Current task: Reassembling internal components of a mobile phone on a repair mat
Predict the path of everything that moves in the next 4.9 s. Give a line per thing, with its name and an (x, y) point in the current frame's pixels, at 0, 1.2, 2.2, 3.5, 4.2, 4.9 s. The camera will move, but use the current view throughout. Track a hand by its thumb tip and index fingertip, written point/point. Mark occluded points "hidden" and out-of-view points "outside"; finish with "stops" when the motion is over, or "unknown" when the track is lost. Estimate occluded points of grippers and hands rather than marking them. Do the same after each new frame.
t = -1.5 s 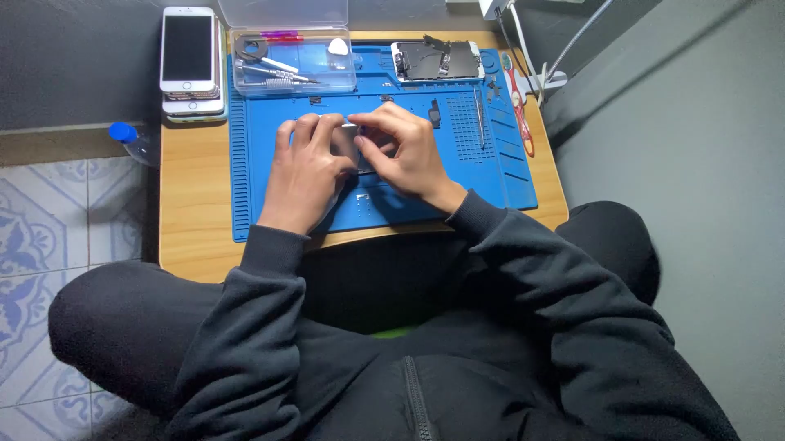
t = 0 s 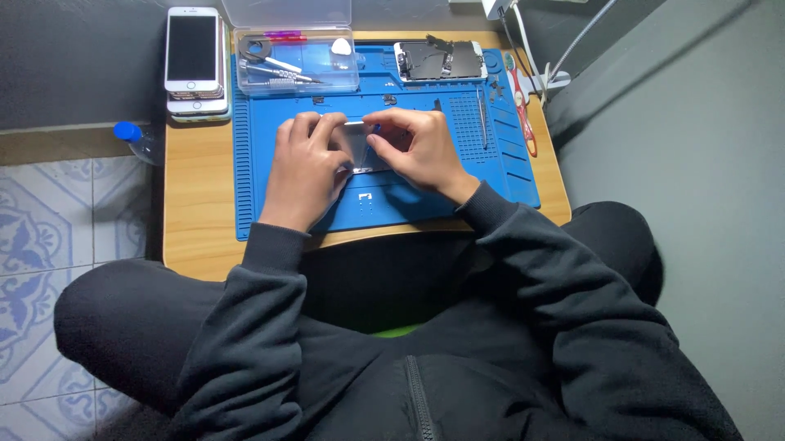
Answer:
small blue screwdriver: (369, 130) (405, 105) (417, 101) (394, 126) (404, 112) (403, 111)
left hand: (340, 172)/(345, 167) (344, 175)/(357, 144) (342, 177)/(356, 162) (373, 151)/(373, 153) (374, 152)/(363, 149) (364, 147)/(362, 144)
right hand: (370, 134)/(361, 120) (409, 91)/(409, 72) (420, 89)/(422, 71) (400, 114)/(399, 94) (412, 100)/(415, 85) (410, 102)/(415, 99)

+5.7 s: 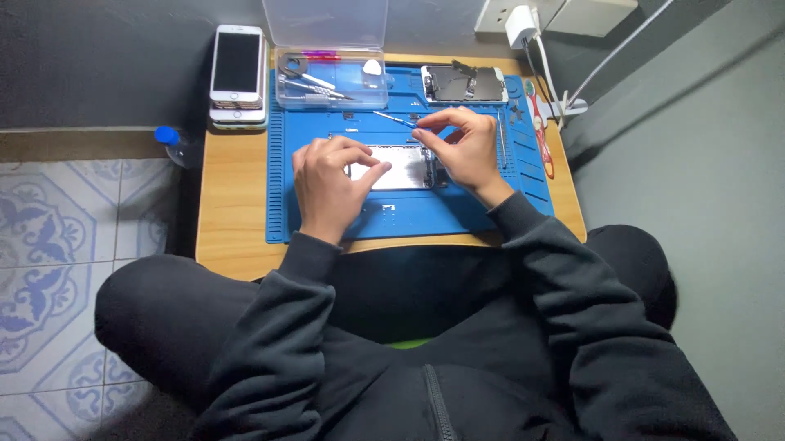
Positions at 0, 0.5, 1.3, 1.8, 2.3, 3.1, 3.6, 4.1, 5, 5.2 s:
small blue screwdriver: (402, 121) (329, 59) (327, 66) stops
right hand: (416, 131)/(418, 123) (331, 61)/(331, 59) (412, 76)/(417, 77) (502, 139)/(511, 119) (501, 139)/(497, 127) (512, 134)/(497, 118) (488, 137)/(485, 138) (480, 150)/(482, 145) (471, 157)/(471, 154) (472, 159)/(473, 155)

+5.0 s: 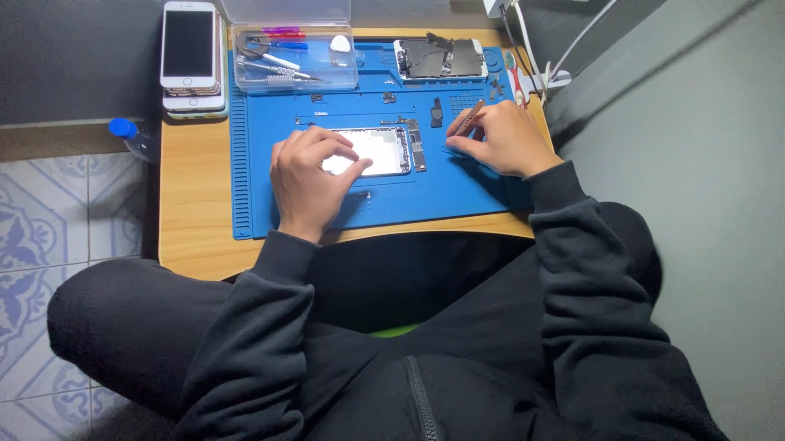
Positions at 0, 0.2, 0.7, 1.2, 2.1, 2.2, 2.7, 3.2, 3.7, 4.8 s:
metal tweezers: (466, 123) (467, 123) (469, 124) (475, 120) (475, 122) (475, 121) (473, 121) (468, 120) (462, 116) (439, 135)
left hand: (364, 155)/(356, 159) (363, 154)/(357, 158) (363, 154)/(356, 160) (364, 154)/(357, 158) (365, 154)/(358, 157) (367, 155)/(358, 157) (367, 154)/(360, 158) (367, 155)/(363, 156) (368, 155)/(364, 157) (398, 171)/(388, 168)
right hand: (449, 139)/(450, 135) (451, 140)/(451, 137) (452, 141)/(452, 139) (455, 133)/(453, 131) (458, 132)/(460, 130) (458, 134)/(458, 131) (460, 139)/(460, 131) (456, 140)/(454, 131) (451, 139)/(452, 133) (416, 155)/(416, 146)

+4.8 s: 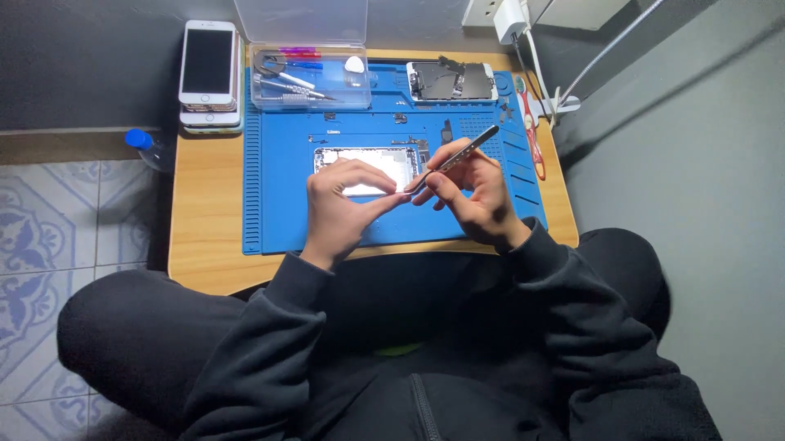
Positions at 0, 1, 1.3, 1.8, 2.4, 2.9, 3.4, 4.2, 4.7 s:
metal tweezers: (451, 160) (451, 167) (451, 168) (452, 168) (467, 109) (414, 81) (414, 82) (410, 83) (456, 75)
left hand: (409, 194)/(400, 191) (410, 199)/(401, 195) (410, 201)/(402, 197) (414, 202)/(406, 201) (390, 187)/(383, 183) (367, 179)/(361, 178) (367, 177)/(361, 180) (368, 180)/(362, 180) (365, 181)/(356, 164)
right hand: (428, 180)/(428, 171) (421, 184)/(423, 178) (418, 186)/(420, 179) (422, 186)/(421, 183) (434, 115)/(438, 115) (401, 81)/(396, 76) (397, 86)/(394, 81) (396, 86)/(393, 81) (428, 74)/(426, 72)

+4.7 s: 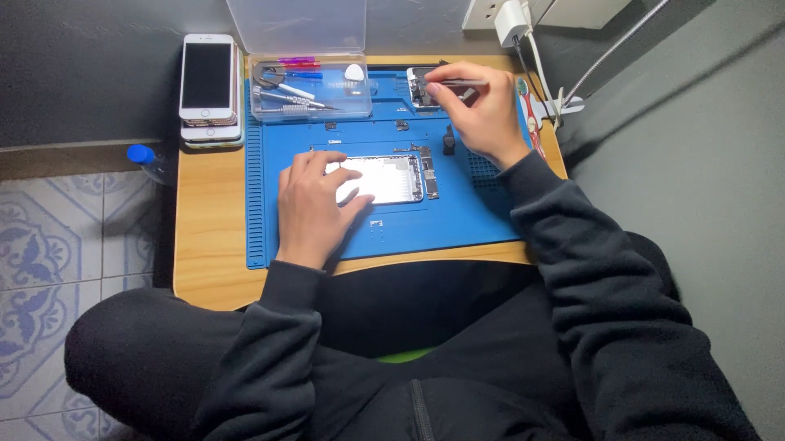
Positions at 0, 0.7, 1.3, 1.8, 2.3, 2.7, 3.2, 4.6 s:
metal tweezers: (456, 83) (507, 125) (497, 143) stops
left hand: (367, 192)/(358, 175) (374, 199)/(360, 173) (372, 202)/(360, 187) (370, 202)/(365, 197) (364, 208)/(371, 211) (362, 207)/(368, 208) (358, 204)/(365, 210) (353, 203)/(370, 211)
right hand: (429, 84)/(426, 81) (510, 131)/(498, 131) (498, 150)/(497, 150) (494, 150)/(492, 149) (496, 151)/(494, 136) stops

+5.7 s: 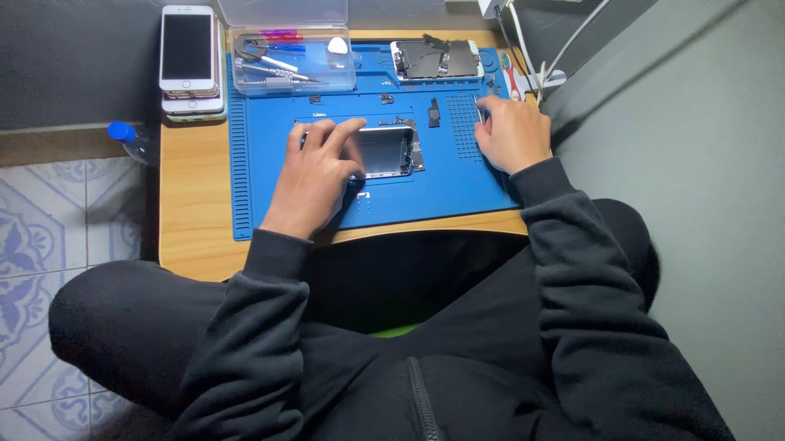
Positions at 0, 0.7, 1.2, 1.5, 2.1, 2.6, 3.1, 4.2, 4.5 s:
small blue screwdriver: (286, 47) (286, 47) (286, 47) (286, 47) (286, 47) (282, 47) (431, 44) (410, 146) (407, 151)
left hand: (345, 169)/(356, 178) (343, 176)/(349, 175) (342, 173)/(348, 174) (339, 172)/(343, 179) (339, 155)/(341, 164) (339, 156)/(339, 168) (339, 174)/(346, 178) (333, 174)/(344, 173) (335, 172)/(345, 170)
right hand: (482, 124)/(480, 102) (482, 125)/(484, 97) (480, 125)/(484, 97) (470, 99)/(478, 91) (313, 34)/(320, 37) (299, 51)/(309, 44) (437, 33)/(431, 24) (408, 147)/(411, 136) (411, 157)/(411, 138)

